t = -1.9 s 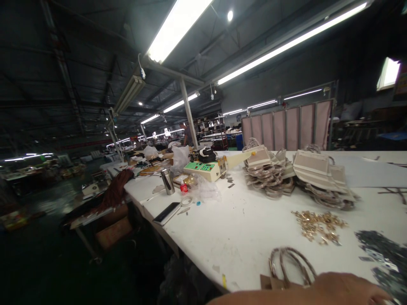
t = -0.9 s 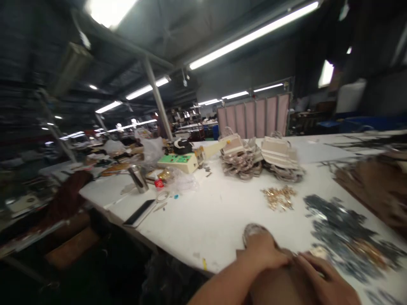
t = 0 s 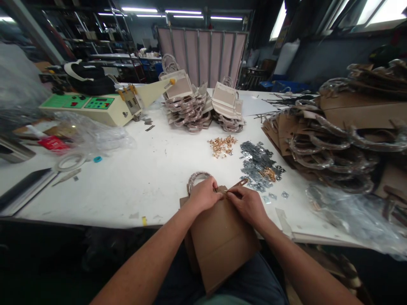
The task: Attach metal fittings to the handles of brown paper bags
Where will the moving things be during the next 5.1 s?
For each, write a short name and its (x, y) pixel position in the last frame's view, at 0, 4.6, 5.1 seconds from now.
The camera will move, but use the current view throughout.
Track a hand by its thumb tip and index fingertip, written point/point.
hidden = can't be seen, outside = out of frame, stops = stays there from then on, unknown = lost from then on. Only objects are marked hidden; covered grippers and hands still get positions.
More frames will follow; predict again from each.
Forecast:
beige bag panel with cream trim: (225, 99) (214, 95) (215, 92)
right hand: (230, 193)/(227, 195) (213, 116)/(216, 117) (215, 113)/(218, 110)

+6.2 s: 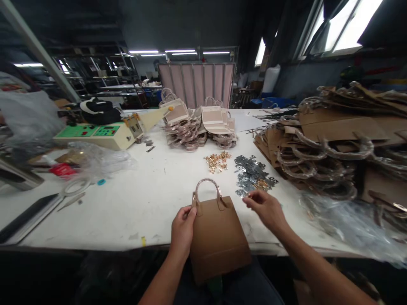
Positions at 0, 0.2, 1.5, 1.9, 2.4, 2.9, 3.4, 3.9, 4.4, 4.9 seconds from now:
brown bag panel with handle: (218, 237) (217, 243) (216, 253) (216, 252) (212, 217) (221, 226) (220, 253) stops
small gold metal fitting: (245, 199) (206, 213) (196, 219) (192, 220) (193, 219) (195, 218) (196, 217) (197, 220) (197, 221) (194, 226)
left hand: (196, 207)/(196, 210) (198, 205)/(198, 212) (189, 221)/(190, 212) (190, 228)/(195, 219) (192, 233)/(194, 228) (193, 230)/(194, 226) (193, 221)/(193, 223) (189, 223)/(190, 220) (187, 225)/(186, 214) (188, 228)/(189, 211)
right hand: (244, 198)/(248, 200) (211, 215)/(212, 215) (197, 223)/(198, 224) (194, 227)/(195, 227) unknown

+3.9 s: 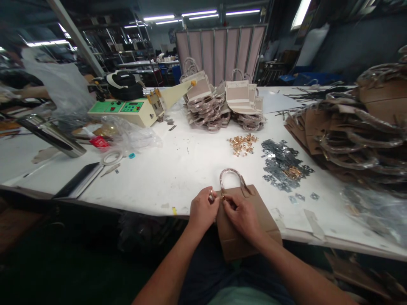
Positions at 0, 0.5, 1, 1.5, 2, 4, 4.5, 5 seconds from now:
brown bag panel with handle: (243, 229) (242, 230) (242, 231) (243, 233) (245, 232) hidden (243, 220) (245, 215)
left hand: (216, 199)/(217, 197) (214, 200)/(213, 191) (216, 203)/(215, 188) (218, 206)/(221, 195) (217, 206)/(214, 191) unknown
right hand: (226, 202)/(223, 199) (227, 202)/(224, 199) (225, 206)/(222, 204) (224, 211)/(223, 209) (224, 210)/(222, 209) unknown

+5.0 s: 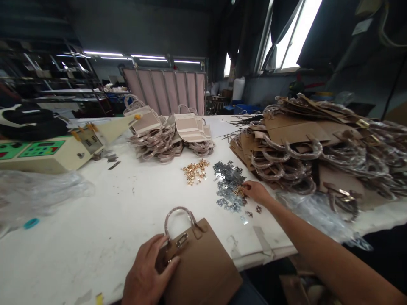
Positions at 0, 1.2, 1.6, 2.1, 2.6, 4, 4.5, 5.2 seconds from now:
brown bag panel with handle: (202, 267) (204, 280) (198, 288) (198, 288) (202, 285) (207, 286) (209, 282) (210, 271)
small gold metal fitting: (242, 189) (214, 231) (199, 245) (200, 240) (207, 231) (208, 230) (208, 225) (208, 231)
left hand: (172, 254)/(167, 237) (198, 231)/(201, 227) (205, 227)/(206, 231) (205, 206)/(206, 218) (201, 246)/(194, 233) (204, 236)/(199, 239) (201, 234)/(200, 242) (198, 232)/(197, 228)
right hand: (244, 190)/(241, 186) (219, 232)/(215, 231) (204, 247)/(199, 248) (205, 242)/(200, 243) (210, 231)/(209, 231) (216, 237)/(209, 236) (213, 235)/(206, 226) (217, 219)/(217, 214)

